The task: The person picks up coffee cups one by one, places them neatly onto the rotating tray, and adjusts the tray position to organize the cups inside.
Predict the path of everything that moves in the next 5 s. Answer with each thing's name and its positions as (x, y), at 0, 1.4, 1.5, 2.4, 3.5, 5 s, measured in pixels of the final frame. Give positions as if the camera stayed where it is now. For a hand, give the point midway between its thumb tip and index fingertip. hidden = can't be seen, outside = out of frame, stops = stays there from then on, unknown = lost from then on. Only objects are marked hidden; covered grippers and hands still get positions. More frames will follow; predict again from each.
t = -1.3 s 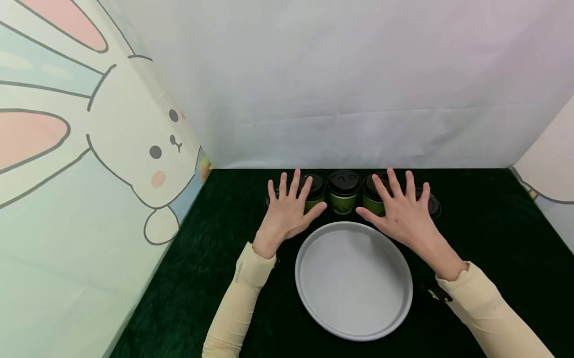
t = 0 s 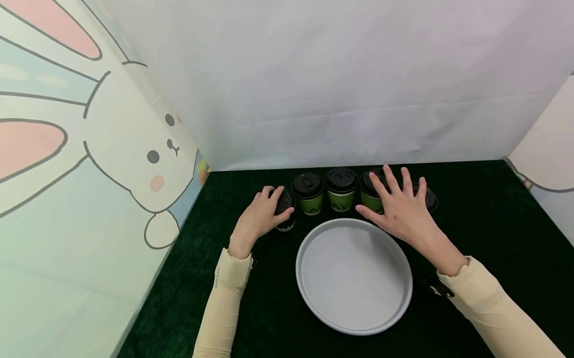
black lidded coffee cup: (282, 211) (306, 219) (311, 222) (347, 255) (355, 279) (355, 287)
left hand: (287, 199) (317, 218) (322, 221) (363, 260) (372, 285) (372, 295)

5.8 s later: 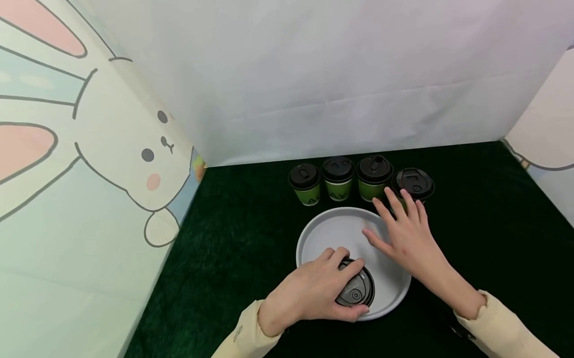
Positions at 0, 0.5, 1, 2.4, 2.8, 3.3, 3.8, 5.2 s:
black lidded coffee cup: (352, 281) (351, 282) (349, 285) (326, 278) (319, 270) (315, 264) stops
green coffee cup with black lid: (306, 184) (306, 184) (306, 184) (306, 184) (306, 184) (306, 184) (307, 185) (345, 215)
left hand: (369, 291) (369, 290) (349, 236) (320, 171) (319, 173) (317, 174) (315, 177) (359, 217)
right hand: (373, 218) (374, 231) (377, 233) (395, 261) (398, 273) (400, 286) (401, 272) (386, 217)

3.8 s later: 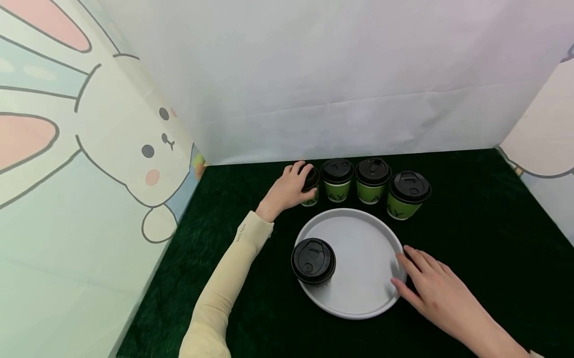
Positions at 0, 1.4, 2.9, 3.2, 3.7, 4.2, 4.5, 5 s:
green coffee cup with black lid: (307, 185) (344, 214) (357, 284) (359, 288) stops
left hand: (315, 178) (358, 217) (375, 302) (376, 307) (375, 311) (376, 309) (377, 309) (377, 303)
right hand: (397, 272) (383, 218) (382, 227) (381, 227) stops

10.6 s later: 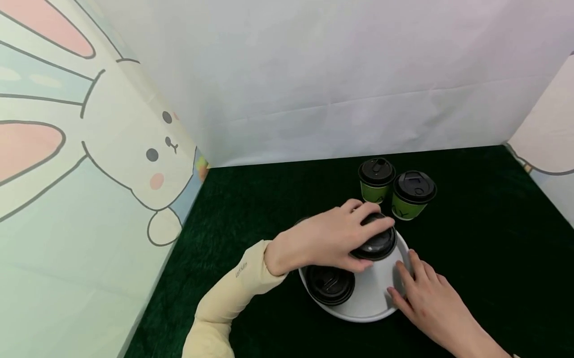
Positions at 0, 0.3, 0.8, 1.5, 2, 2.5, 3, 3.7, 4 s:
green coffee cup with black lid: (371, 237) (380, 260) (384, 277) stops
left hand: (386, 245) (394, 273) (401, 294) (403, 302) (404, 299) (405, 302) (404, 289) (373, 226) (358, 202)
right hand: (397, 283) (405, 272) (411, 263) (410, 266) (410, 267) (410, 265) (408, 257) (397, 239) (389, 235)

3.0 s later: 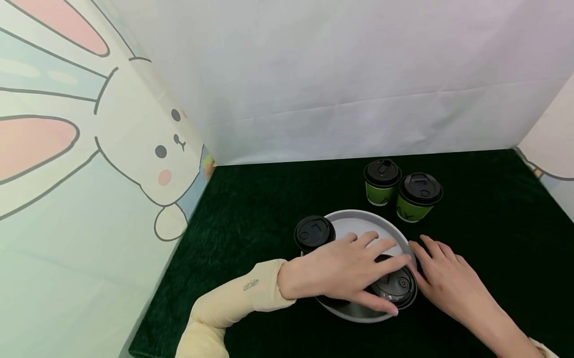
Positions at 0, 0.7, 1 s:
left hand: (407, 289) (377, 226) (363, 202)
right hand: (413, 258) (401, 240) (394, 236)

